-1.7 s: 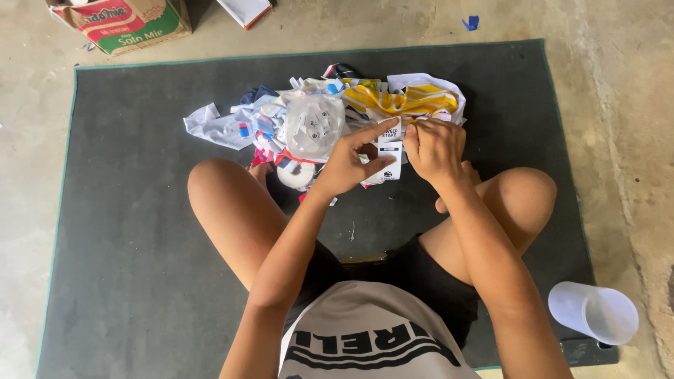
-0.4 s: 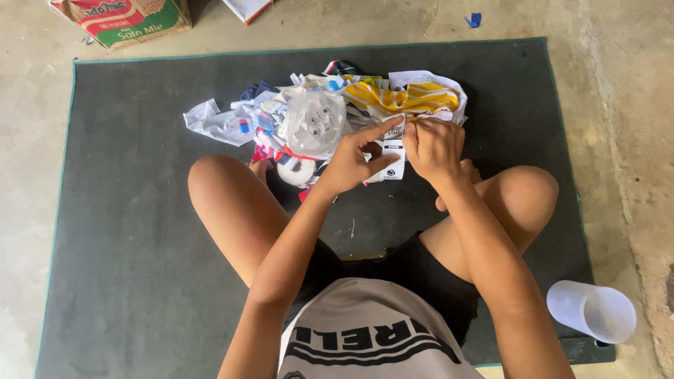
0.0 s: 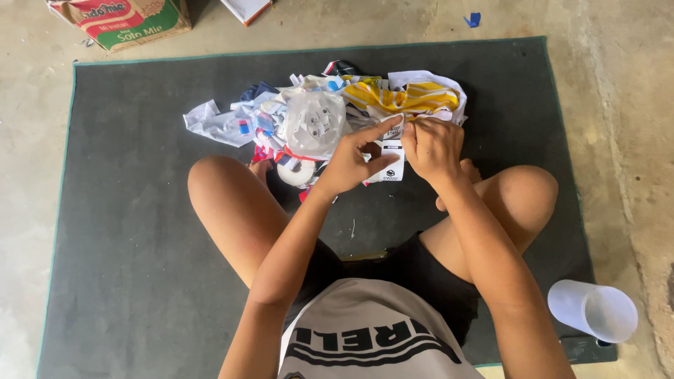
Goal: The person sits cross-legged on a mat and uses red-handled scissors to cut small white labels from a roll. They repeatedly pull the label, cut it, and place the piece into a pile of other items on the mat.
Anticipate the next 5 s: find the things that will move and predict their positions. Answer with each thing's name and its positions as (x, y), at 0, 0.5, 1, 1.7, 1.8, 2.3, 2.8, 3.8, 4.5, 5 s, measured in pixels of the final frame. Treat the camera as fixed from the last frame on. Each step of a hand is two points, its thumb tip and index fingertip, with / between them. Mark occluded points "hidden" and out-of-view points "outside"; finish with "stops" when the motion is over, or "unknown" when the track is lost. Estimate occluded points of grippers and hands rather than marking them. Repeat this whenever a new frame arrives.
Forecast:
red-handled thread scissors: hidden hidden (426, 116) (454, 108) (452, 110) (440, 113) (429, 116) (410, 153) (402, 173) (410, 161)
white printed label ribbon roll: (392, 153) (388, 153) (389, 156) (394, 138) (393, 136) (392, 141) (397, 136) (381, 143) (373, 149) (367, 135)
left hand: (396, 158)/(399, 118) (392, 156)/(394, 109) (394, 159)/(397, 114) (309, 133)/(304, 131) (305, 138)/(300, 136) (317, 138)/(282, 132) (398, 172)/(382, 109) (373, 142)/(365, 98) (368, 137)/(353, 90) (369, 138)/(357, 98)
right hand: (412, 120)/(418, 144) (422, 116)/(423, 141) (399, 124)/(410, 130) (427, 109)/(438, 109) (425, 109)/(435, 112) (416, 116)/(427, 117) (409, 122)/(416, 121) (395, 165)/(402, 158) (394, 184)/(403, 177) (401, 174)/(413, 169)

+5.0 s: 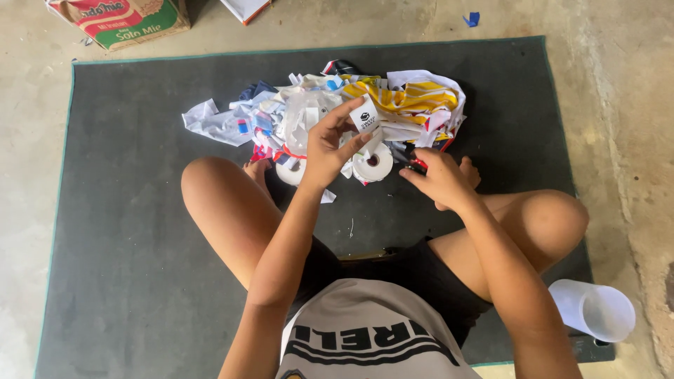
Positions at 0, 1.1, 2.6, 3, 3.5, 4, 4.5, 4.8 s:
red-handled thread scissors: (411, 160) (416, 125) (416, 127) (414, 126) hidden hidden hidden hidden
white printed label ribbon roll: (368, 135) (386, 149) stops
left hand: (369, 137)/(358, 97) (391, 161)/(396, 123) stops
right hand: (402, 174)/(413, 169) (395, 134)/(398, 134) (417, 127)/(423, 148) stops

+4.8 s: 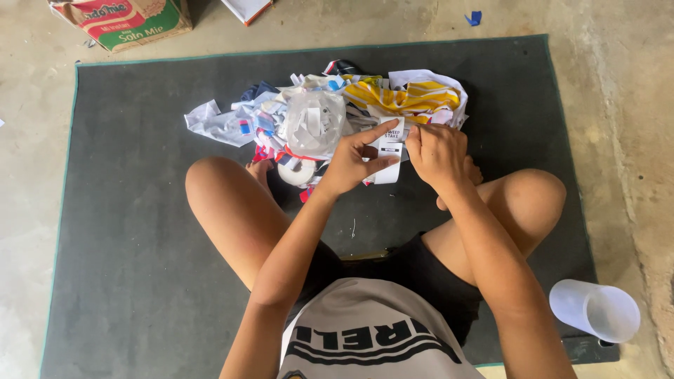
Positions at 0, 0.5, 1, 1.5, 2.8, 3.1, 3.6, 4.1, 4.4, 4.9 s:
red-handled thread scissors: hidden hidden hidden hidden hidden hidden (427, 125) (456, 114) (453, 113) (446, 118)
white printed label ribbon roll: (390, 151) (391, 151) (390, 152) (391, 152) (390, 152) (391, 153) (388, 148) (400, 137) (396, 138) (395, 140)
cut white labels: hidden hidden hidden hidden hidden hidden hidden (364, 141) (318, 133) (310, 118)
left hand: (396, 162)/(397, 120) (399, 160)/(400, 116) (397, 161)/(397, 121) (400, 163)/(400, 122) (401, 164)/(403, 121) (399, 162)/(400, 117) (395, 159)/(394, 116) (372, 149)/(368, 122) (326, 138)/(316, 125) (303, 118)/(300, 116)
right hand: (415, 125)/(421, 149) (413, 125)/(419, 150) (412, 125)/(418, 149) (411, 127)/(417, 150) (408, 128)/(415, 150) (410, 128)/(416, 150) (405, 126)/(412, 134) (422, 117)/(439, 123) (419, 117)/(437, 122) (415, 122)/(432, 128)

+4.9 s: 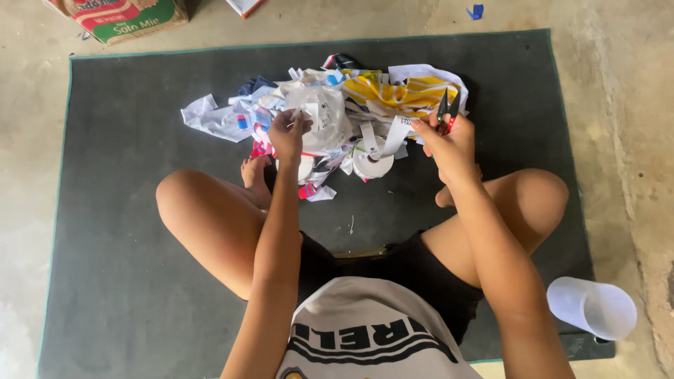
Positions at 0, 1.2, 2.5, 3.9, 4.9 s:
red-handled thread scissors: (447, 116) (403, 120) (381, 111) (371, 113) (366, 112)
white printed label ribbon roll: (394, 138) (375, 150) (363, 130) stops
clear plastic bag of labels: (318, 118) (318, 118) (327, 98) (320, 98) (312, 102)
left hand: (301, 114)/(298, 112) (302, 144)/(275, 134) (295, 113)/(295, 108) (346, 122)/(342, 115) (333, 116)/(329, 111)
right hand: (415, 120)/(432, 125) (394, 135)/(393, 131) (365, 119)/(373, 122) (362, 115)/(370, 125) (354, 115)/(359, 122)

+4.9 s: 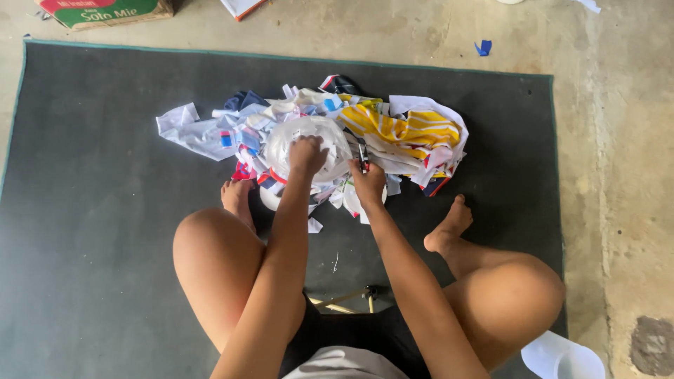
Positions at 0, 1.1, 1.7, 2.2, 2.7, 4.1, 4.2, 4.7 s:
red-handled thread scissors: (363, 159) (463, 156) (446, 205) (433, 234) (433, 227) (445, 192) stops
white printed label ribbon roll: (356, 200) (415, 165) (414, 173) (410, 183) (407, 186) (399, 218) (401, 219) (405, 221)
clear plastic bag of labels: (307, 148) (338, 172) stops
left hand: (327, 152)/(323, 145) (427, 189)/(424, 127) (431, 193)/(441, 154) (416, 195)/(430, 156) (417, 205)/(426, 164) (407, 241)/(410, 201) (409, 243)/(412, 203) (411, 242)/(417, 203)
right hand: (351, 162)/(354, 167) (428, 161)/(431, 147) (419, 212)/(416, 203) (408, 233)/(408, 232) (408, 232)/(409, 219) (453, 191)/(450, 211) (453, 192)/(450, 213) (443, 199)/(442, 217)

